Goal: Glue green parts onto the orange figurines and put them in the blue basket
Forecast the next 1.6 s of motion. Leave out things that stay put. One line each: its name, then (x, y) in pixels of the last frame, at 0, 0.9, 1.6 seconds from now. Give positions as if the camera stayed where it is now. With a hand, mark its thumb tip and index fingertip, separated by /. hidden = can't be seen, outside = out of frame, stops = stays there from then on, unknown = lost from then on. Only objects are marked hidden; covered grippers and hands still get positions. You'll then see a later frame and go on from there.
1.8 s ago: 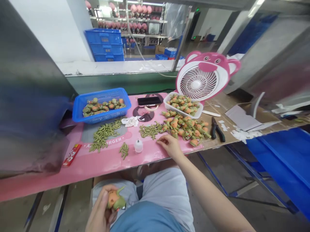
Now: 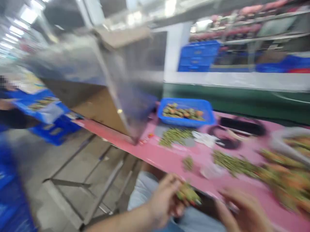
orange and green figurine: (188, 194) (208, 205) (213, 210)
left hand: (182, 175)/(185, 186) (199, 200)/(208, 193) (201, 203)/(216, 201)
right hand: (218, 206)/(217, 192) (213, 216)/(213, 203) (220, 223)/(216, 208)

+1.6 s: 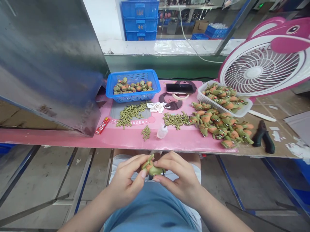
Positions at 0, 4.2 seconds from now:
left hand: (145, 168)/(156, 159) (149, 108)/(148, 103)

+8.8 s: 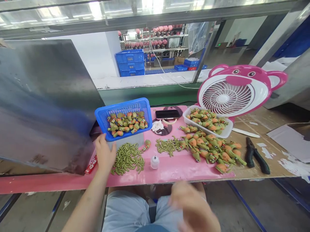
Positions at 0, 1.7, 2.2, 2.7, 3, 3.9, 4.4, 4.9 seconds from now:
orange and green figurine: (146, 145) (149, 216) (151, 213) (153, 220) (153, 220) stops
clear plastic glue bottle: (155, 162) (213, 227) outside outside outside outside outside outside
left hand: (116, 140)/(109, 133) (156, 221)/(153, 192) (158, 225)/(155, 189) outside/(156, 193) outside/(157, 194) stops

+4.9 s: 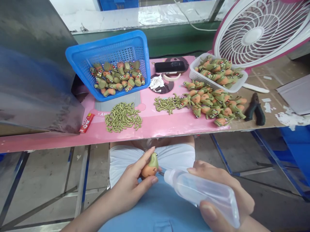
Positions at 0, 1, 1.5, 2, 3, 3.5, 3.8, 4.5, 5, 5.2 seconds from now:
orange and green figurine: (151, 166) (133, 155) (131, 162) (133, 167) (137, 172) (141, 173) (142, 173) (146, 176) (142, 173) (145, 181)
clear plastic glue bottle: (202, 192) (187, 123) (185, 118) stops
small green limb part: hidden hidden hidden hidden (143, 179) (146, 180) (146, 181) (148, 179) (150, 180) (153, 193)
left hand: (154, 176)/(153, 147) (137, 158)/(136, 141) (134, 165)/(135, 146) (137, 173)/(138, 151) (139, 177)/(145, 152) (138, 179)/(150, 155) (138, 181)/(151, 156) (141, 181)/(152, 157) (143, 180)/(147, 147) (150, 188)/(145, 148)
right hand: (204, 199)/(196, 174) (183, 127)/(191, 123) (176, 129)/(189, 121) (135, 132)/(139, 130) (148, 176)/(146, 181) (153, 176)/(154, 183) (152, 177)/(154, 185) (153, 175)/(153, 182) (150, 173)/(152, 165) (146, 172)/(158, 171)

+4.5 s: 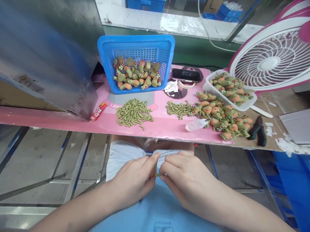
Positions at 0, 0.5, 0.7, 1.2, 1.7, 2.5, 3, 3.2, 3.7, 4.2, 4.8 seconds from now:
orange and green figurine: (153, 172) (154, 167) (160, 175) (162, 175) (162, 175) (159, 161) stops
small green limb part: (158, 175) (161, 175) (168, 186) (169, 188) (169, 188) (156, 151) (157, 149) (157, 149) (159, 151) (159, 153) (165, 174)
left hand: (148, 175)/(160, 156) (153, 174)/(162, 144) (161, 183)/(165, 143) (181, 200)/(161, 177) (178, 198)/(160, 180) (158, 151)/(158, 165) (163, 150)/(156, 167) (163, 150)/(156, 166) (164, 150)/(158, 170) (161, 152)/(159, 170) (174, 181)/(155, 172)
right hand: (163, 172)/(162, 178) (168, 167)/(167, 161) (169, 165)/(171, 168) (164, 160)/(176, 169) (162, 161)/(175, 170) (163, 144)/(167, 160) (162, 152)/(153, 144) (162, 151)/(153, 144) (163, 152)/(155, 146) (164, 155)/(155, 149) (175, 159)/(173, 139)

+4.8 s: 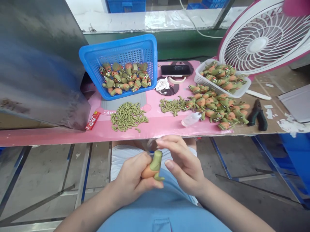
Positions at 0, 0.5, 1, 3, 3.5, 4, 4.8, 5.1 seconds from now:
orange and green figurine: (152, 167) (152, 164) (156, 154) (146, 162) stops
clear plastic glue bottle: (191, 119) (191, 119) (191, 119) (193, 195) (189, 192) (189, 191) stops
small green limb part: (159, 177) (149, 158) (164, 146) (153, 154) stops
left hand: (166, 185)/(150, 176) (146, 156)/(153, 172) (161, 164)/(156, 145) (141, 164)/(147, 154) (141, 164)/(147, 155) (142, 164)/(147, 154) (142, 162)/(146, 153) (142, 161)/(146, 153)
right hand: (167, 160)/(160, 142) (175, 153)/(170, 150) (166, 156)/(160, 164) (196, 211)/(186, 171) (193, 204)/(181, 169) (194, 206)/(182, 173) (194, 200)/(185, 176) (196, 203)/(186, 176)

